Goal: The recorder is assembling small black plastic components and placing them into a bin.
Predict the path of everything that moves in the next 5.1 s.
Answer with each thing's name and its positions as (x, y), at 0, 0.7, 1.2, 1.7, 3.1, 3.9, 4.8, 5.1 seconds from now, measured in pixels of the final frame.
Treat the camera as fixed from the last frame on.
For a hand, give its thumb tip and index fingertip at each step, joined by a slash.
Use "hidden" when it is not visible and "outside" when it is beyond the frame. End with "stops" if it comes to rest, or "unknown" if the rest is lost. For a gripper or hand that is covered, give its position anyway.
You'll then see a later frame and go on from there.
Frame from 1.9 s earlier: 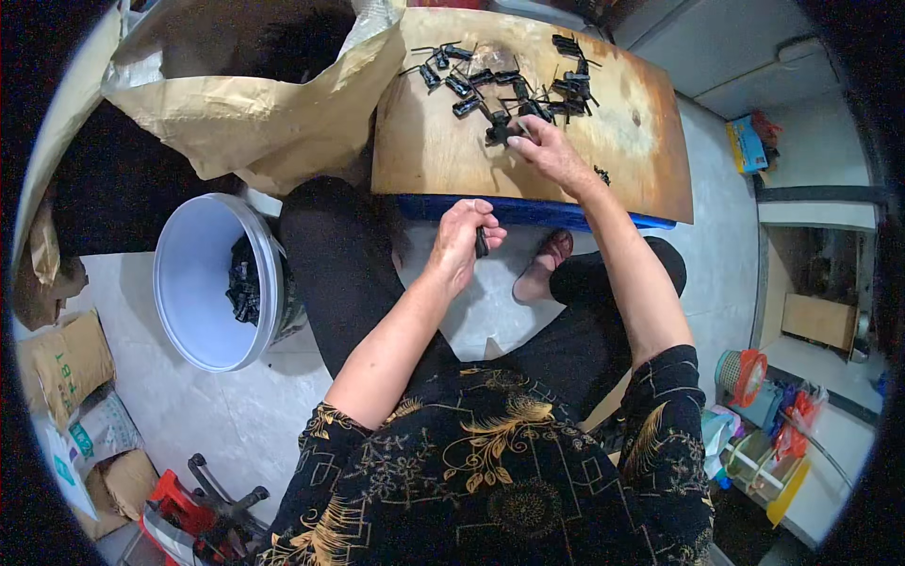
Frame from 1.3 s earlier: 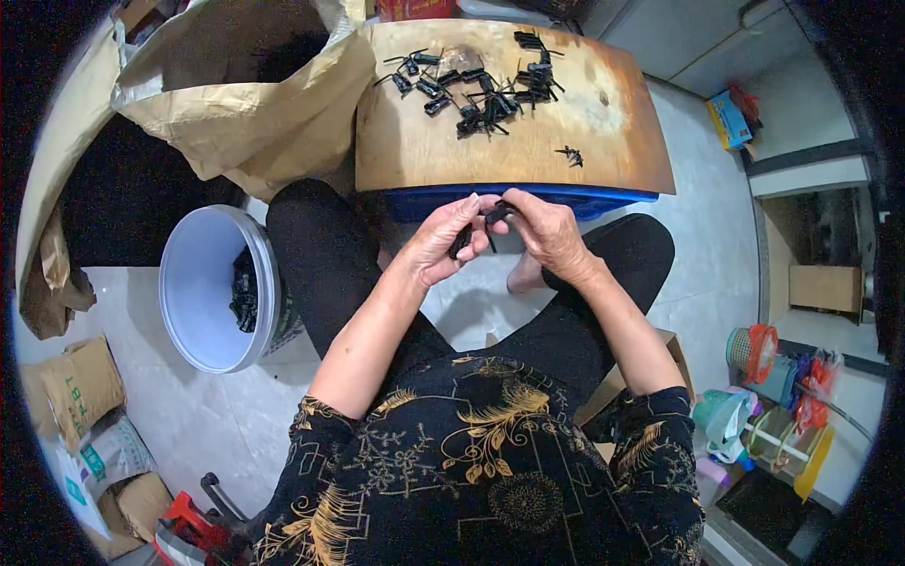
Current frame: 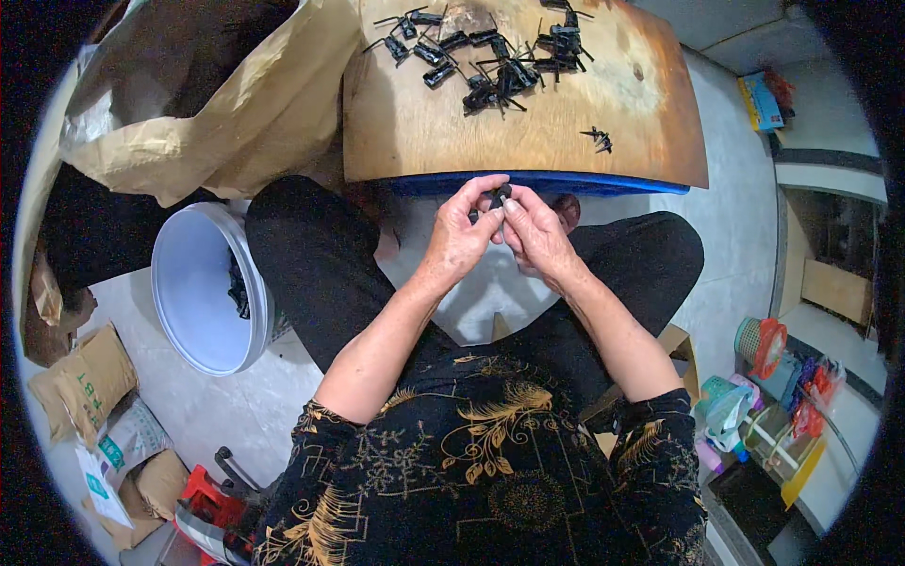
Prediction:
black plastic component: (474, 215) hidden hidden hidden (467, 234) (461, 246) (471, 220) hidden
black plastic component: (499, 195) (485, 203) (473, 188) (503, 220) (467, 197) (473, 225) hidden hidden
black plastic component: hidden hidden hidden hidden hidden (502, 143) (485, 208) (488, 212)
small metal blade: (505, 201) (492, 200) (520, 191) (530, 195) hidden (523, 163) hidden hidden
left hand: (502, 213)/(506, 183) (490, 209)/(491, 187) (474, 192)/(468, 167) (506, 226)/(510, 194) (475, 178)/(472, 183) (482, 183)/(487, 170) (503, 222)/(494, 194) (506, 224)/(497, 202)
right hand: (507, 199)/(493, 193) (492, 199)/(483, 198) (506, 202)/(500, 202) (511, 212)/(514, 212) (511, 125)/(519, 114) (523, 172)/(529, 178) (516, 211)/(508, 217) (505, 213)/(502, 222)

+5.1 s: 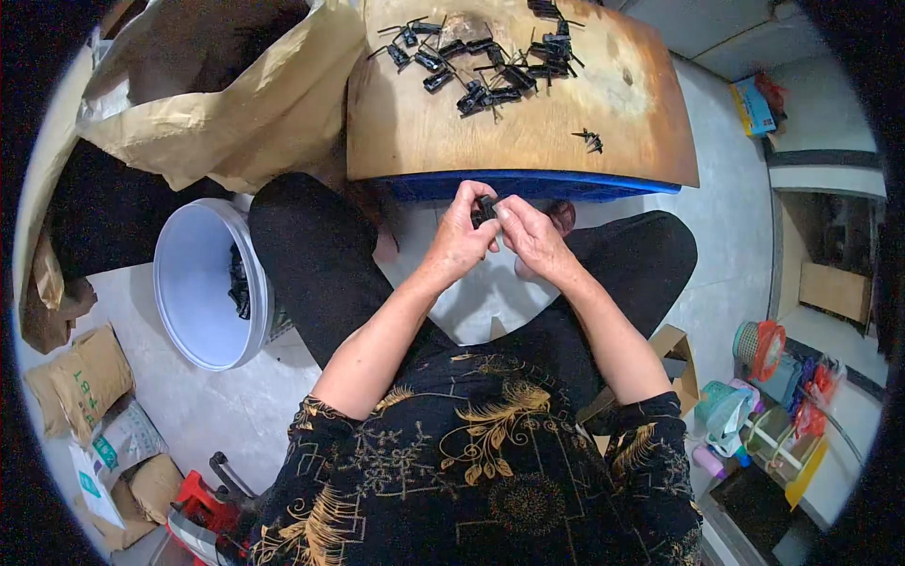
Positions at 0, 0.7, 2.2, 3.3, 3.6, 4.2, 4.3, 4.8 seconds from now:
black plastic component: (471, 103) (471, 103) (471, 103) (471, 103) (471, 103) (471, 103) (484, 104) (503, 226)
small metal blade: hidden hidden (526, 201) (492, 199) (500, 159) (513, 92) (506, 125) (516, 221)
left hand: (502, 220)/(494, 200) (492, 215)/(487, 192) (507, 227)/(513, 206) (488, 203)/(491, 179) (424, 191)/(429, 168) (185, 274)/(157, 265) (253, 235)/(210, 209) (495, 238)/(505, 197)
right hand: (502, 210)/(499, 220) (495, 206)/(497, 216) (508, 211)/(506, 213) (492, 196)/(482, 192) (492, 163)/(487, 156) (507, 104)/(518, 115) (503, 129)/(510, 147) (510, 229)/(516, 248)

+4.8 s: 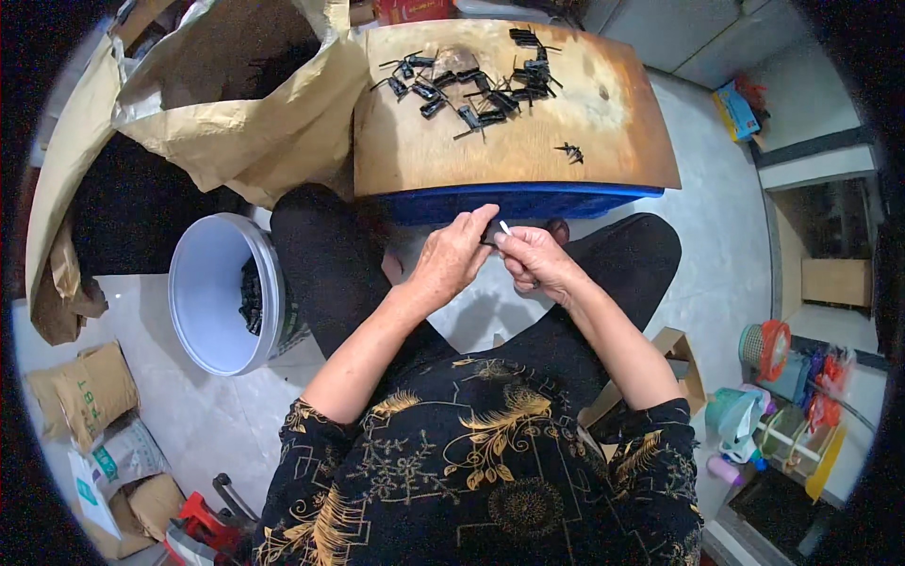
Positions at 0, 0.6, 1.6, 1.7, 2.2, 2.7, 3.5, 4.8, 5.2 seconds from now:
black plastic component: (491, 231) (472, 226) (475, 223) (470, 223) (476, 231) (470, 228) (490, 228) (486, 214) (483, 209)
small metal blade: (503, 228) (482, 231) (485, 223) (481, 226) (483, 235) (493, 224) (511, 205) (492, 223) (488, 223)
left hand: (486, 245)/(492, 205) (484, 241)/(478, 224) (484, 238)/(477, 218) (485, 237)/(477, 218) (485, 246)/(480, 228) (478, 240)/(474, 222) (480, 221)/(492, 207) (486, 228)/(488, 206) (483, 231)/(485, 208)
right hand: (498, 235)/(505, 252) (486, 231)/(487, 243) (484, 227)/(487, 241) (486, 229)/(488, 245) (484, 237)/(488, 246) (479, 232)/(485, 241) (502, 211)/(496, 215) (494, 221)/(483, 223) (488, 219)/(478, 221)

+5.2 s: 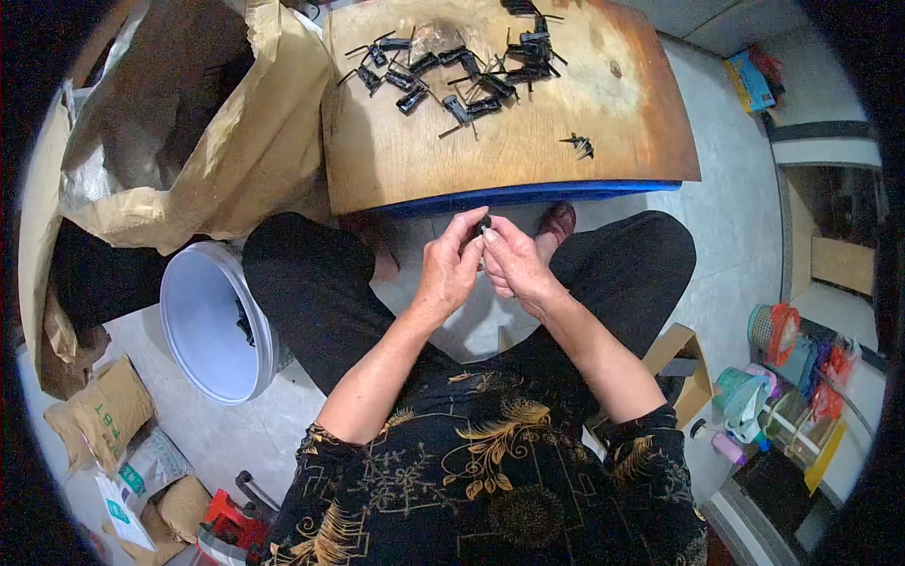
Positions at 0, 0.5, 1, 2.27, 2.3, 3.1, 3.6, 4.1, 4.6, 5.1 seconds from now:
black plastic component: (481, 225) (442, 198) (454, 246) hidden hidden hidden (456, 264) (465, 292) hidden hidden
black plastic component: (485, 106) (485, 106) (493, 103) (475, 236) (476, 236) (478, 225) (460, 215) (493, 258) (490, 237) (488, 227)
small metal blade: (488, 232) (475, 191) (505, 108) (492, 237) (492, 237) (488, 222) (514, 210) (513, 221) (504, 216) (496, 227)
left hand: (482, 241)/(483, 214) (449, 211)/(441, 186) (448, 205)/(454, 210) (496, 247)/(486, 225) (497, 247)/(486, 225) (485, 237)/(478, 213) (468, 214)/(467, 187) (494, 249)/(513, 224) (488, 243)/(492, 213) (490, 239)/(490, 211)
right hand: (488, 230)/(477, 229) (468, 193)/(474, 189) (495, 118)/(511, 124) (497, 235)/(490, 240) (496, 236)/(490, 240) (488, 226)/(493, 237) (501, 218)/(496, 223) (503, 237)/(496, 235) (499, 221)/(493, 229) (497, 228)/(483, 222)

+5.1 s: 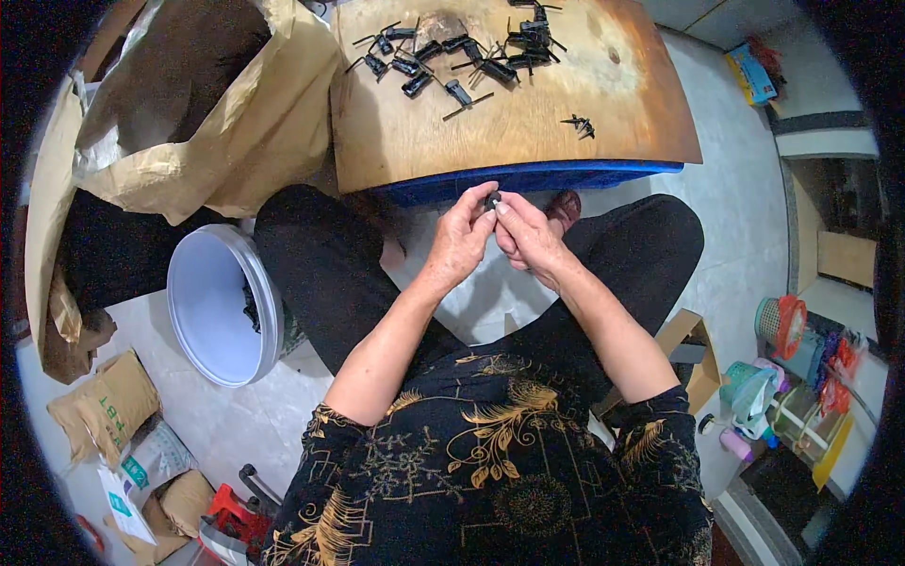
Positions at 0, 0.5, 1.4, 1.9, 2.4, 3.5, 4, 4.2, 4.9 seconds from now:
black plastic component: (458, 93) (458, 93) (471, 88) (468, 180) (481, 212) (485, 220) (482, 214) (480, 219) (465, 214)
small metal blade: (499, 205) (491, 205) hidden hidden hidden (498, 222) stops
left hand: (493, 217)/(494, 190) (486, 213)/(487, 184) (243, 305)/(229, 295) (476, 197)/(474, 163) (492, 210)/(493, 191) (495, 233)/(492, 211) (492, 229)/(489, 207) (488, 233)/(487, 208) (475, 223)/(463, 195)
right hand: (500, 206)/(487, 201) (488, 204)/(479, 200) (495, 101)/(489, 92) (498, 205)/(499, 204) (504, 235)/(510, 236) (497, 224)/(491, 215) (491, 221)/(484, 213) (491, 225)/(485, 215) (494, 219)/(492, 210)

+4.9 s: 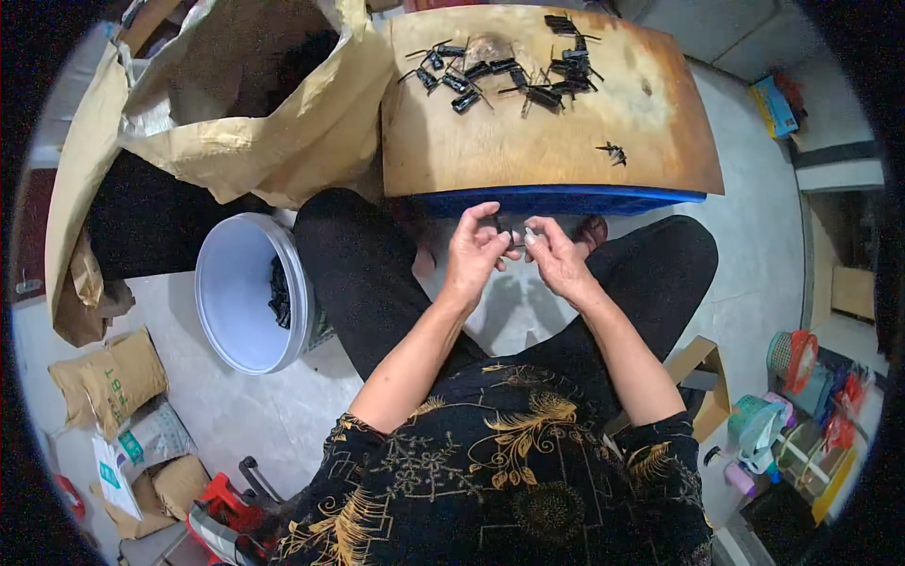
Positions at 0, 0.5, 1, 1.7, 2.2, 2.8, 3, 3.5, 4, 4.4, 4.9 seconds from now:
black plastic component: (502, 228) (523, 246) (524, 259) (511, 251) (496, 233) (501, 264) (489, 262) (498, 301) (500, 301) hidden hidden
black plastic component: (544, 96) (544, 96) (544, 96) (544, 96) (544, 96) (552, 100) (536, 157) (532, 275) (532, 264) (517, 241) (516, 244)
small metal blade: (529, 235) (549, 231) (538, 242) (523, 256) hidden hidden hidden hidden hidden (536, 249) (527, 247)
left hand: (510, 238)/(500, 211) (521, 251)/(525, 224) (530, 274)/(534, 242) (521, 260)/(517, 244) (508, 225)/(502, 222) (500, 220)/(512, 238) (489, 209)/(512, 220) (521, 260)/(545, 256) (532, 275)/(543, 244) (532, 257)/(519, 227) (532, 256)/(523, 234)
right hand: (528, 235)/(525, 227) (541, 241)/(538, 241) (525, 252)/(526, 257) (524, 257)/(524, 263) (541, 169)/(550, 155) (555, 113)/(560, 97) (549, 167)/(543, 146) (553, 276)/(532, 253) (548, 270)/(531, 234) (539, 246)/(538, 248) (530, 250)/(528, 250)

